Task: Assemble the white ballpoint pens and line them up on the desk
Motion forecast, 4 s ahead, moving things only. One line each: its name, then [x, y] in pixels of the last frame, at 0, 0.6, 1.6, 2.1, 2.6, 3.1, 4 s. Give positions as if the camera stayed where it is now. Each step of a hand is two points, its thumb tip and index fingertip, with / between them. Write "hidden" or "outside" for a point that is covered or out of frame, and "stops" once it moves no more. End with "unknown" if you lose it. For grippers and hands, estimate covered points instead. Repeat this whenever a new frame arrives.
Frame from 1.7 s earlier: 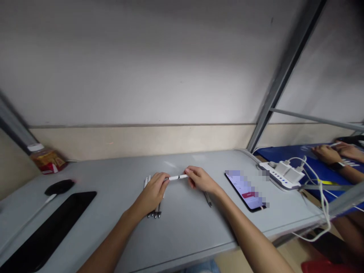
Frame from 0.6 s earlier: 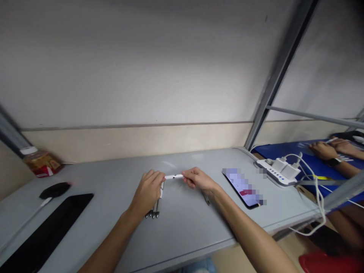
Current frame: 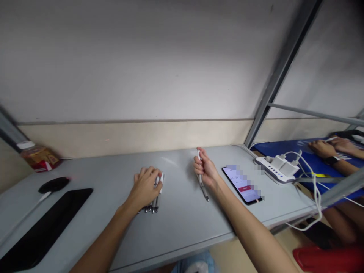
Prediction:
white ballpoint pen: [200, 168] [199, 170] [201, 185] [201, 183] hidden hidden [198, 177]
white ballpoint pen: [159, 193] [161, 193] [171, 191] [168, 187] [167, 179] [168, 179] [172, 176]
left hand: [159, 181]/[161, 179] [165, 182]/[164, 181] [177, 193]/[176, 193] [172, 191]/[172, 188] [167, 184]/[171, 182] [169, 182]/[170, 180] [165, 177]/[164, 185]
right hand: [199, 152]/[199, 151] [198, 151]/[198, 153] [199, 168]/[200, 170] [195, 170]/[195, 165] [183, 174]/[181, 161] [178, 175]/[178, 173] [181, 169]/[187, 180]

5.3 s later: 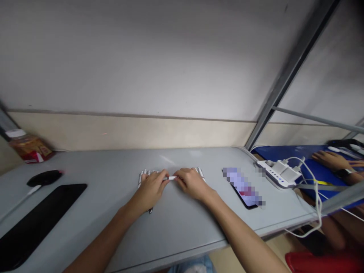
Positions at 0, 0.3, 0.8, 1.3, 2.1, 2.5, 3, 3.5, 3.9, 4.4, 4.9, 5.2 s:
white ballpoint pen: [171, 178] [172, 179] [174, 175] [174, 171] [171, 176] [172, 177] [170, 176] [172, 178] [169, 179] [171, 178] [177, 165] [177, 167]
left hand: [168, 180]/[168, 181] [167, 180]/[168, 184] [168, 179]/[172, 177] [163, 174]/[168, 174] [168, 179]/[169, 180] [168, 178]/[170, 178] [167, 178]/[169, 179] [168, 180]/[170, 181] [159, 181]/[165, 185] [164, 179]/[169, 181] [164, 171]/[164, 169] [164, 173]/[162, 174]
right hand: [177, 178]/[173, 178] [176, 180]/[172, 177] [181, 177]/[175, 175] [185, 171]/[180, 170] [174, 178]/[171, 178] [173, 180]/[172, 179] [174, 178]/[172, 179] [175, 180]/[172, 177] [171, 180]/[170, 183] [175, 178]/[176, 183] [187, 160]/[185, 160] [187, 160]/[185, 162]

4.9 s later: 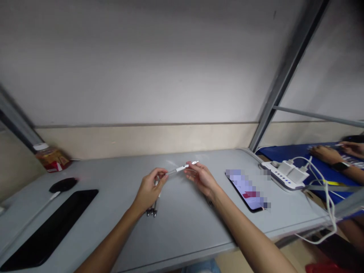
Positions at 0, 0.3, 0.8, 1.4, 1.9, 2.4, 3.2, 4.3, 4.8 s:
white ballpoint pen: [179, 169] [179, 171] [179, 170] [199, 175] [200, 175] [198, 172] [199, 190] [202, 190] [203, 194]
white ballpoint pen: hidden hidden hidden [157, 200] [157, 200] [157, 200] [157, 200] [162, 193] [169, 198]
left hand: [167, 176]/[167, 173] [167, 178]/[166, 178] [169, 179]/[167, 180] [163, 177]/[163, 178] [162, 184]/[163, 181] [164, 183]/[164, 180] [162, 183]/[162, 182] [166, 188]/[169, 185] [173, 189]/[173, 189]
right hand: [189, 164]/[187, 164] [188, 164]/[186, 166] [188, 164]/[186, 166] [198, 159]/[198, 155] [198, 158]/[198, 156] [198, 158]/[195, 157] [194, 176]/[195, 173] [196, 173]/[197, 170] [180, 192]/[174, 185]

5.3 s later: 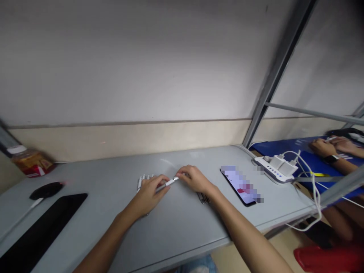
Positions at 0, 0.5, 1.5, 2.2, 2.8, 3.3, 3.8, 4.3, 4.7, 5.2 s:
white ballpoint pen: [167, 184] [168, 177] [165, 179] [166, 180] [168, 180] [172, 172] [168, 180] [167, 180] [166, 178] [165, 177]
left hand: [169, 188]/[170, 183] [162, 179]/[163, 183] [162, 180]/[163, 183] [162, 181]/[162, 187] [164, 182]/[165, 186] [159, 179]/[166, 176] [163, 181]/[166, 182] [163, 182]/[165, 182] [161, 181]/[164, 181] [160, 180]/[163, 182]
right hand: [177, 176]/[176, 179] [178, 170]/[181, 184] [178, 174]/[178, 180] [177, 180]/[174, 180] [177, 180]/[172, 179] [186, 172]/[181, 170] [176, 181]/[170, 178] [174, 179]/[172, 183] [177, 174]/[177, 181] [177, 174]/[179, 179]

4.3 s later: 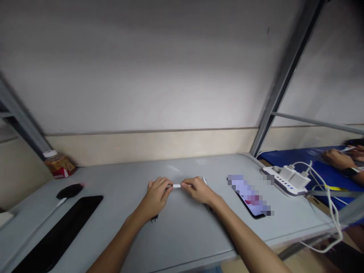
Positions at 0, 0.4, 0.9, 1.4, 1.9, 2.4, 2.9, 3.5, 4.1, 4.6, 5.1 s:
white ballpoint pen: [176, 186] [175, 183] [173, 185] [171, 187] [171, 186] [170, 188] [171, 186] [199, 180] [201, 181] [199, 182] [196, 192]
left hand: [172, 188]/[174, 189] [171, 187]/[173, 187] [169, 186]/[172, 188] [169, 186]/[170, 190] [167, 186]/[168, 191] [166, 184]/[169, 187] [164, 185]/[166, 191] [169, 186]/[171, 186] [161, 186]/[160, 188] [163, 187]/[162, 188] [165, 189]/[166, 189]
right hand: [183, 186]/[181, 190] [185, 181]/[185, 188] [186, 181]/[186, 186] [185, 185]/[184, 183] [184, 186]/[183, 185] [182, 188]/[183, 193] [185, 183]/[184, 189] [198, 165]/[194, 167] [200, 165]/[199, 162] [199, 165]/[197, 163] [189, 179]/[192, 176]

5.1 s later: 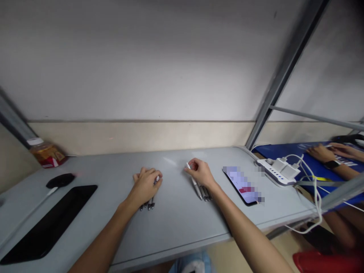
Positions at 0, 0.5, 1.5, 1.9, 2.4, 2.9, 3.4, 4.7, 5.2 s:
white ballpoint pen: [194, 180] [193, 187] [196, 186] stops
white ballpoint pen: [155, 193] [155, 188] [160, 183] [167, 174] [168, 174] [176, 169] [175, 163] [168, 153] [167, 153]
left hand: [161, 179]/[162, 180] [165, 183]/[167, 178] [163, 179]/[166, 175] [166, 176]/[167, 175] [165, 176]/[166, 173] [170, 178]/[171, 174] [166, 175]/[168, 178] [170, 180]/[173, 180] [170, 179]/[171, 183]
right hand: [185, 169]/[188, 167] [187, 172]/[190, 169] [189, 176]/[190, 172] [190, 176]/[190, 170] [188, 174]/[188, 168] [181, 172]/[181, 177] [182, 169]/[185, 181] [175, 179]/[173, 178] [175, 179]/[173, 179]

